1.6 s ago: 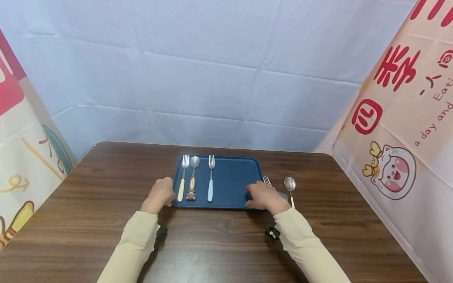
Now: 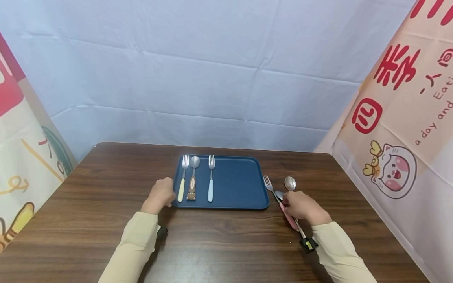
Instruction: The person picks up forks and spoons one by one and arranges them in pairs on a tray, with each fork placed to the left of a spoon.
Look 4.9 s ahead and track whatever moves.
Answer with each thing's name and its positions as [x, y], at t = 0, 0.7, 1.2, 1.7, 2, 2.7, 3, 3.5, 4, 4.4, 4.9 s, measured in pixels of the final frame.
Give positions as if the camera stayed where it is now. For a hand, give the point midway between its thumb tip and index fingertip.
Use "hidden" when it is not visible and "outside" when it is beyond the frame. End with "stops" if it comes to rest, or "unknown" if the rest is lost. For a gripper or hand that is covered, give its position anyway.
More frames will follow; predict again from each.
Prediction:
all-metal spoon: [292, 214] [296, 215] [296, 215] [296, 216] [296, 213] [294, 207] [291, 204] [286, 200] [277, 197] [268, 193] [259, 189]
right hand: [291, 208] [298, 211] [302, 216] [302, 216] [303, 210] [300, 203] [297, 202] [292, 197] [282, 191] [273, 189] [264, 188]

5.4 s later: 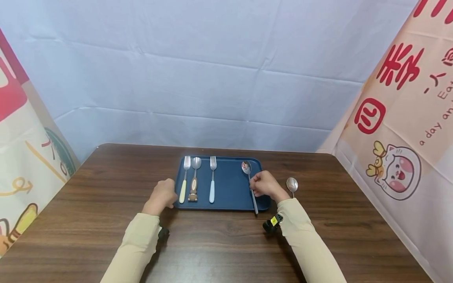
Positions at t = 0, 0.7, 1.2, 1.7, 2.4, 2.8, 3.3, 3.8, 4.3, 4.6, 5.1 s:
all-metal spoon: [251, 187] [241, 182] [234, 182] [227, 181] [224, 180] stops
right hand: [257, 186] [246, 181] [238, 181] [232, 180] [229, 179] [231, 180] [230, 180] [230, 184] [230, 184] [232, 185] [240, 184]

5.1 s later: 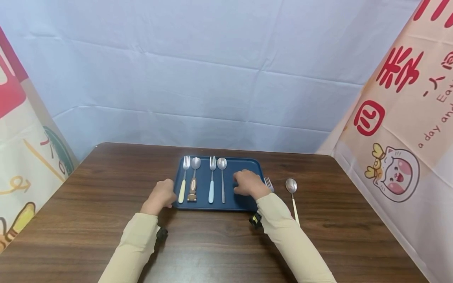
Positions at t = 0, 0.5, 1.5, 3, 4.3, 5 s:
pink-handled fork: [280, 204] [280, 204] [280, 204] [281, 204] [283, 195] [279, 195]
right hand: [239, 185] [249, 190] [270, 199] [290, 217] [290, 207] [285, 206]

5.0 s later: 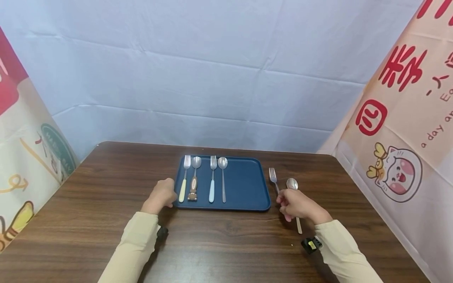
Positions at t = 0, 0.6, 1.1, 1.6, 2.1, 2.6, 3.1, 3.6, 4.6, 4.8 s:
pink-handled fork: [280, 194] [269, 189] [260, 184] [252, 181] [244, 181] stops
right hand: [286, 205] [274, 200] [263, 194] [255, 190] [247, 191] [244, 191] [243, 192] [242, 191] [249, 195] [251, 193]

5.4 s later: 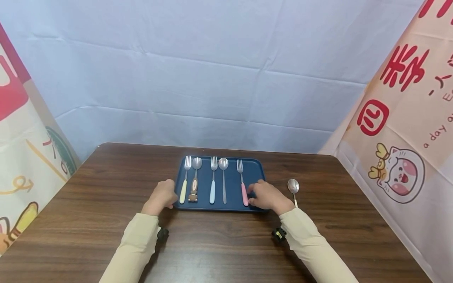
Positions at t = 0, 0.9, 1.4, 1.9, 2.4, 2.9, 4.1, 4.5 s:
cream-handled spoon: [297, 206] [297, 206] [297, 206] [297, 207] [299, 208] [298, 207] [297, 205] [298, 196]
right hand: [254, 197] [273, 201] [288, 209] [297, 212] [303, 210] [306, 213] [307, 212] [307, 205]

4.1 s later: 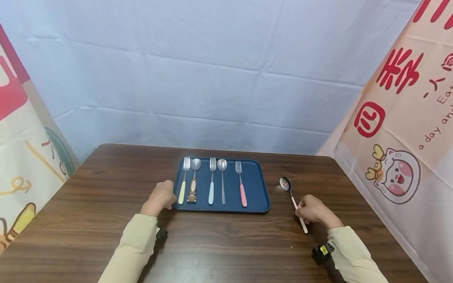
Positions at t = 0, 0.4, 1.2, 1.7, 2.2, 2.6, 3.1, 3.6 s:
cream-handled spoon: [295, 205] [296, 196] [292, 194] [280, 190] [267, 186] [263, 185] [258, 184] [256, 184]
right hand: [306, 213] [305, 205] [302, 204] [290, 199] [278, 195] [273, 193] [269, 192] [266, 192]

